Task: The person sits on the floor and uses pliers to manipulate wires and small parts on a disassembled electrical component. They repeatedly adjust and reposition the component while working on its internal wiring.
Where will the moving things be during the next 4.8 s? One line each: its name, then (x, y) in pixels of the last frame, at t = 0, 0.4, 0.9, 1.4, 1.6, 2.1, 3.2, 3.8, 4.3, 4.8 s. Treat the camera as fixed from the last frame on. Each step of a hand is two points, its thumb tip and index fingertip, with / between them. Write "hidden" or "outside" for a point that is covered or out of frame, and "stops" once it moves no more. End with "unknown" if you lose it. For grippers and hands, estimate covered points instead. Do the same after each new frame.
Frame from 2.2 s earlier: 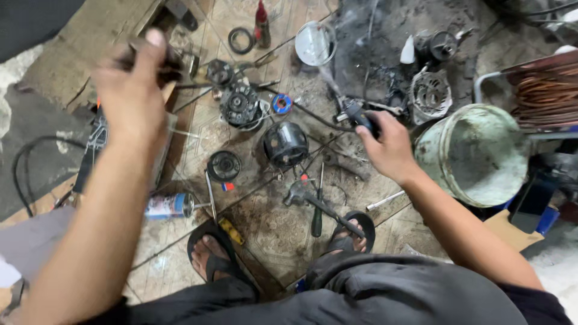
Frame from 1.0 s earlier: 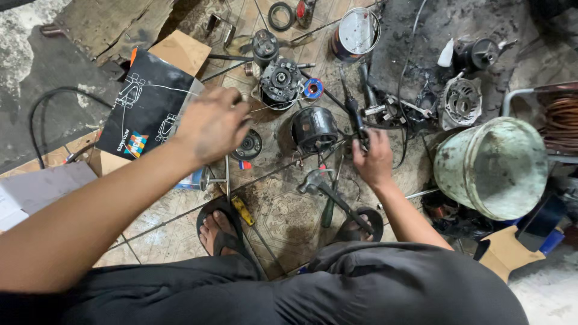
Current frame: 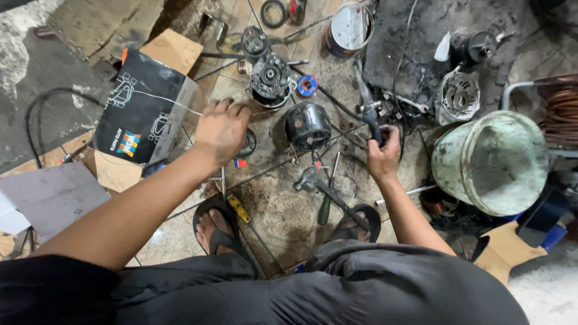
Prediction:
soldering iron: (370, 117) (388, 141) (385, 152) (319, 134) (312, 126) (309, 110) (301, 102) (356, 111) (344, 109) (340, 110)
pliers: hidden hidden hidden (275, 150) (278, 143) (265, 122) (270, 127) (255, 92) (266, 83) (271, 86)
small carbon brush with copper lead: (293, 158) (293, 158) (296, 159) (300, 161) (299, 158) (293, 137) (285, 132) (274, 93) (280, 89) (282, 92)
left hand: (241, 125)/(248, 109) (281, 175)/(276, 167) (291, 180)/(290, 176) (288, 164)/(287, 159) (290, 160)/(287, 152) (276, 135)/(275, 101) (275, 141)/(278, 141) (271, 104)/(261, 101) (278, 97)/(268, 97) (282, 99)/(262, 102)
right hand: (373, 136)/(380, 127) (376, 149)/(379, 146) (366, 158)/(371, 158) (304, 155)/(301, 150) (299, 151)/(298, 147) (295, 131)/(302, 134) (290, 125)/(290, 127) (365, 126)/(367, 105) (354, 124)/(356, 102) (350, 124)/(352, 103)

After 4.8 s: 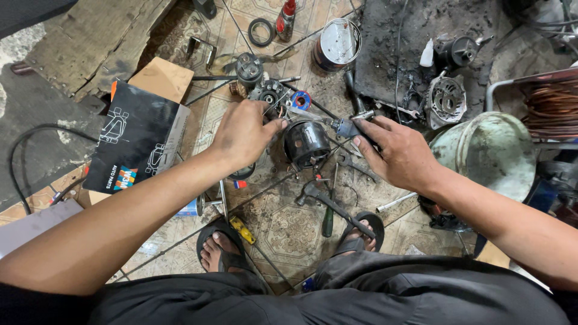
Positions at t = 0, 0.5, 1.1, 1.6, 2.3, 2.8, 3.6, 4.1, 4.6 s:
pliers: (272, 109) (270, 111) (251, 109) (262, 110) (264, 107) (263, 107) (264, 103) (261, 126) (262, 125)
left hand: (285, 122)/(264, 126) (280, 131)/(263, 114) (256, 113)/(248, 104) (265, 115)/(252, 111) (267, 115)/(254, 108) (266, 113)/(253, 108) (268, 110)/(256, 105) (272, 131)/(249, 116) (265, 131)/(252, 126)

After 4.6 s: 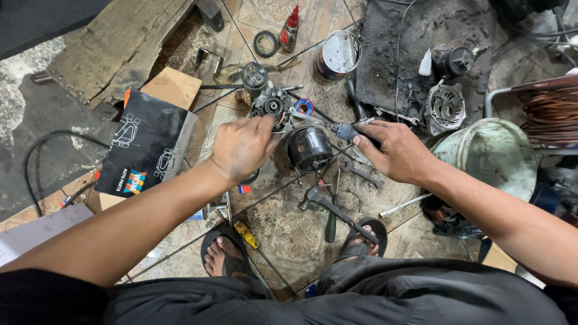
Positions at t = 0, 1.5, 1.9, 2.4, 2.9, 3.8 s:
soldering iron: (345, 132) (344, 130) (345, 131) (344, 131) (343, 130) (361, 113)
pliers: (275, 130) (266, 122) (268, 121) (273, 118) (273, 122) (276, 127)
left hand: (278, 136)/(265, 131) (272, 123)/(259, 116) (274, 122)/(266, 116) (277, 121)/(270, 113) (284, 126)/(266, 119) (286, 136)/(264, 129)
right hand: (357, 142)/(357, 128) (356, 143)/(359, 126) (357, 144)/(359, 127) (357, 144)/(359, 127) (356, 144)/(358, 127) (371, 131)/(370, 116)

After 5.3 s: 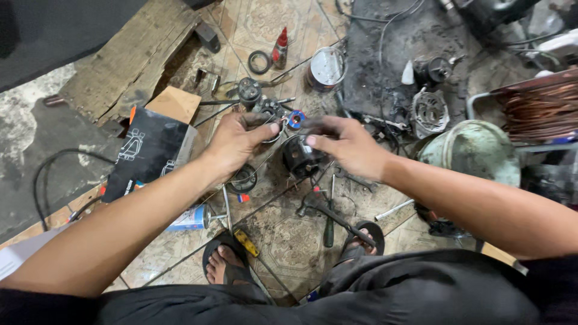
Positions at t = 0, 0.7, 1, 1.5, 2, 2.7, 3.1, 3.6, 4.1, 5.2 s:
round brush holder plate: (268, 112) (268, 112) (268, 112) (271, 118) (278, 118) (277, 114) (281, 111) (285, 126) (295, 154) (280, 111)
small carbon brush with copper lead: (284, 123) (281, 114) hidden hidden hidden hidden hidden (300, 119) (307, 145) (297, 98)
left hand: (275, 129)/(277, 128) (273, 127)/(274, 141) (255, 158)/(242, 145) (264, 139)/(271, 94) (279, 145)/(269, 96) (287, 142)/(265, 90) (285, 142)/(270, 85) (284, 152)/(278, 96) (290, 178)/(295, 123) (291, 140)/(272, 74)
right hand: (310, 141)/(302, 127) (285, 128)/(283, 123) (300, 121)/(298, 116) (298, 120)/(296, 115) (299, 115)/(298, 111) (296, 113)/(297, 107) (284, 118)/(296, 106) (309, 126)/(310, 116) (314, 141)/(315, 129) (320, 106)/(316, 91)

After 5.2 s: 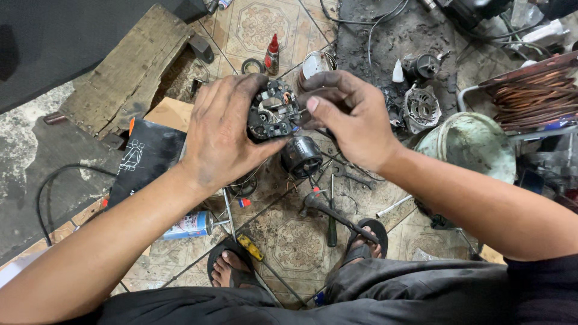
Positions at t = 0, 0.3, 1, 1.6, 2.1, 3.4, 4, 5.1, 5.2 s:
round brush holder plate: (272, 110) (276, 113) (269, 108) (289, 88) (370, 102) (340, 279) (300, 152) (289, 138) (287, 137)
small carbon brush with copper lead: (288, 97) (293, 101) (285, 101) (306, 86) (391, 102) (375, 281) (327, 143) hidden hidden
left hand: (285, 139)/(262, 75) (287, 142)/(264, 82) (281, 142)/(269, 73) (300, 124)/(299, 55) (365, 131)/(399, 52) outside/(319, 276) (318, 198)/(272, 110) (310, 171)/(277, 103) (305, 171)/(271, 111)
right hand: (311, 104)/(306, 90) (300, 108)/(301, 88) (375, 175)/(374, 165) (410, 241)/(412, 240) (398, 257)/(399, 255) (420, 256)/(393, 245) (344, 146)/(324, 137) (324, 132)/(307, 131) (319, 136)/(305, 130)

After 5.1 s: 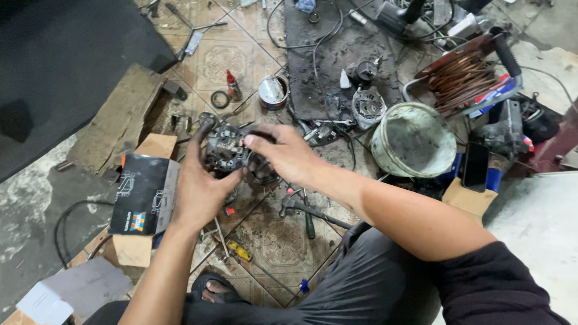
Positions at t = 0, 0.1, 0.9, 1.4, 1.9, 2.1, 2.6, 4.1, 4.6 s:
round brush holder plate: (225, 149) (225, 149) (226, 155) (213, 159) (232, 151) (241, 151) (234, 154) (228, 139) (228, 139)
small carbon brush with copper lead: hidden hidden hidden (230, 162) (248, 159) (256, 158) (250, 159) (237, 139) (239, 138)
left hand: (244, 170)/(210, 125) (243, 171)/(211, 132) (238, 182)/(220, 151) (227, 178)/(207, 146) (248, 170)/(223, 132) (251, 178)/(228, 133) (245, 177)/(219, 127) (229, 154)/(208, 128) (205, 174)/(200, 174)
right hand: (248, 140)/(241, 142) (247, 144)/(241, 141) (249, 166)/(245, 160) (247, 160)/(243, 151) (273, 141)/(270, 140) (268, 152)/(265, 150) (258, 158)/(257, 149) (244, 133)/(244, 133) (285, 115)/(287, 110)

